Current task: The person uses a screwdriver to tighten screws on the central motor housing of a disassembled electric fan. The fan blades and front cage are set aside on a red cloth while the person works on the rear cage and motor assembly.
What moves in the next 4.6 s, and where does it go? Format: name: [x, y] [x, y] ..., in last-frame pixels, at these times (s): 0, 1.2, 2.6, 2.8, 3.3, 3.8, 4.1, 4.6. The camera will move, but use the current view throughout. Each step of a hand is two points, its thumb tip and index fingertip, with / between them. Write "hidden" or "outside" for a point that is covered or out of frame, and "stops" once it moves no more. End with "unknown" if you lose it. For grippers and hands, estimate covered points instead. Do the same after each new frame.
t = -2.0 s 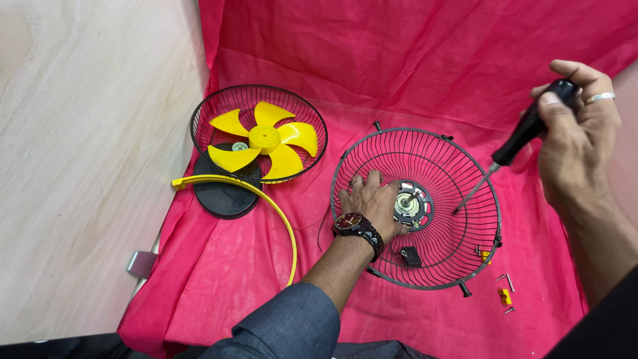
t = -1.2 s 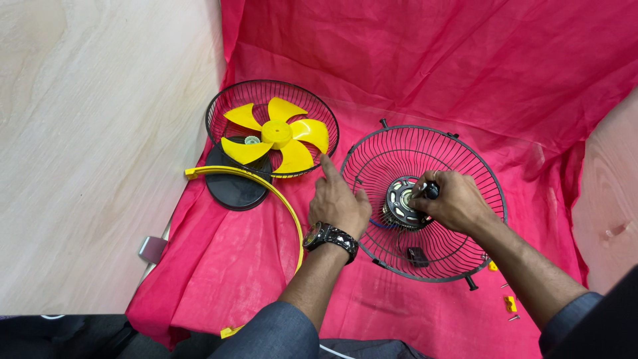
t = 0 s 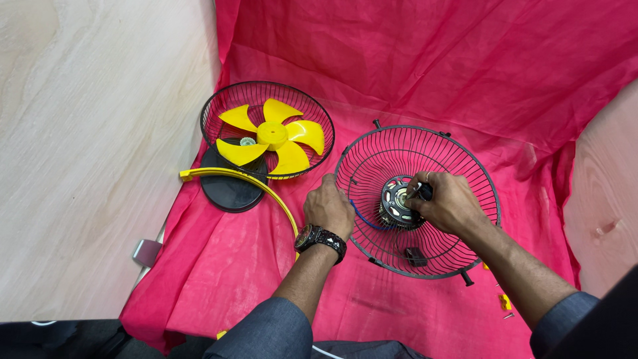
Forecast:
black-handled screwdriver: [424, 190] [423, 190] [423, 190] [426, 188] [427, 190] [426, 190] [459, 210] [491, 152]
left hand: [341, 190]/[332, 177] [376, 189]/[375, 168] [408, 213]/[398, 195] stops
right hand: [410, 203]/[413, 194] [409, 202]/[412, 190] [415, 200]/[411, 188] [418, 200]/[413, 189] [413, 198]/[413, 190] [408, 199]/[416, 193] [423, 197]/[421, 185] [501, 120]/[520, 94]

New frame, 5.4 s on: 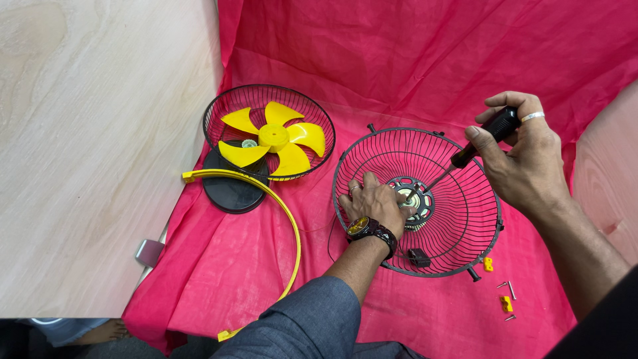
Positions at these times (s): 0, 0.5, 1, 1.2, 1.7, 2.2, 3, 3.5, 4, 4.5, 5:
black-handled screwdriver: [471, 152] [466, 153] [463, 156] [467, 153] [465, 153] [458, 150] [459, 143] [457, 143] [458, 149] [461, 148] [465, 149]
right hand: [472, 131]/[493, 104] [461, 137]/[482, 106] [455, 139]/[476, 103] [459, 136]/[481, 102] [457, 137]/[481, 103] [462, 137]/[477, 86] [465, 131]/[491, 93] [456, 131]/[489, 95] [467, 143]/[489, 103] [467, 138]/[495, 105] [472, 136]/[500, 109]

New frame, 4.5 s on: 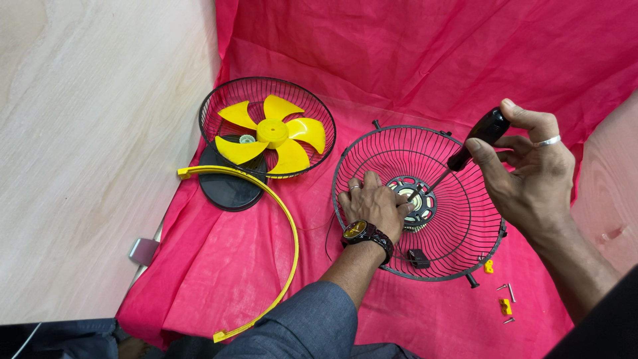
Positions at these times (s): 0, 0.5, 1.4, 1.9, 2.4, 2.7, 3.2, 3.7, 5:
right hand: [473, 142]/[504, 109] [477, 140]/[508, 112] [485, 141]/[513, 121] [479, 140]/[515, 124] [483, 140]/[513, 123] [476, 135]/[509, 122] [477, 139]/[507, 116] [463, 136]/[490, 119] [469, 145]/[494, 120]

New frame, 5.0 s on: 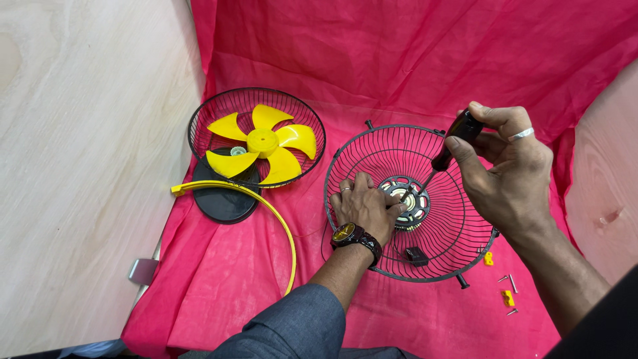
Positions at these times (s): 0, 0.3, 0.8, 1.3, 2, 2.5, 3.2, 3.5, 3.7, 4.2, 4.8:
black-handled screwdriver: [449, 153] [445, 154] [451, 154] [452, 159] [452, 157] [462, 154] [457, 159] [458, 157] [480, 149] [541, 220] [515, 256]
left hand: [403, 210]/[396, 201] [404, 211]/[396, 201] [404, 212]/[397, 202] [403, 212]/[395, 202] [403, 211]/[395, 200] [403, 211]/[395, 200] [403, 212]/[394, 201] [404, 212]/[398, 202] [403, 210]/[398, 198] [402, 211]/[396, 200] [410, 222]/[396, 195]
right hand: [452, 140]/[474, 114] [447, 140]/[470, 114] [453, 138]/[480, 117] [452, 133]/[488, 117] [467, 141]/[494, 115] [478, 140]/[505, 113] [465, 144]/[491, 114] [460, 139]/[491, 109] [500, 123]/[534, 88] [531, 180]/[548, 157] [491, 218]/[506, 193]

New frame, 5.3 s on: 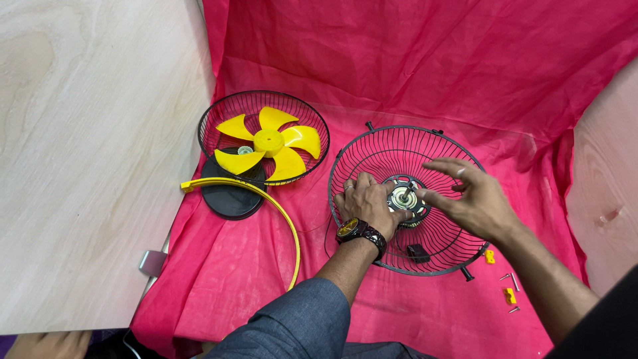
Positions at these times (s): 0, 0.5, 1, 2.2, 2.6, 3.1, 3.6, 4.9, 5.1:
long silver screw: [514, 282] [514, 282] [514, 282] [514, 282] [514, 282] [514, 282] [514, 282] [516, 283] [526, 256]
right hand: [422, 196]/[428, 167] [412, 198]/[411, 188] [409, 202]/[411, 193] [424, 206]/[420, 186] [549, 199]/[549, 191] [498, 256]/[499, 245] [538, 266]/[536, 262] [508, 293]/[526, 288] [524, 267]/[533, 267]

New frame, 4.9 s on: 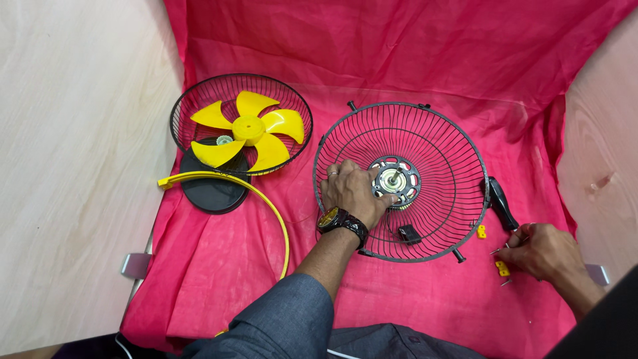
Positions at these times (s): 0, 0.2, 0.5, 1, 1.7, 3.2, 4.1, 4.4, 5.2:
long silver screw: [507, 247] [517, 219] [535, 170] [427, 141] hidden hidden hidden hidden hidden
left hand: [392, 202]/[377, 170] [393, 202]/[376, 171] [393, 201]/[376, 169] [392, 199]/[375, 168] [391, 196]/[370, 175] [389, 195]/[371, 171] [385, 193]/[374, 166] stops
right hand: [502, 257]/[519, 250] [516, 230]/[526, 229] [550, 171]/[544, 169] [447, 145]/[442, 138] [387, 180]/[370, 122] [381, 190]/[367, 176] [379, 180]/[377, 173] stops

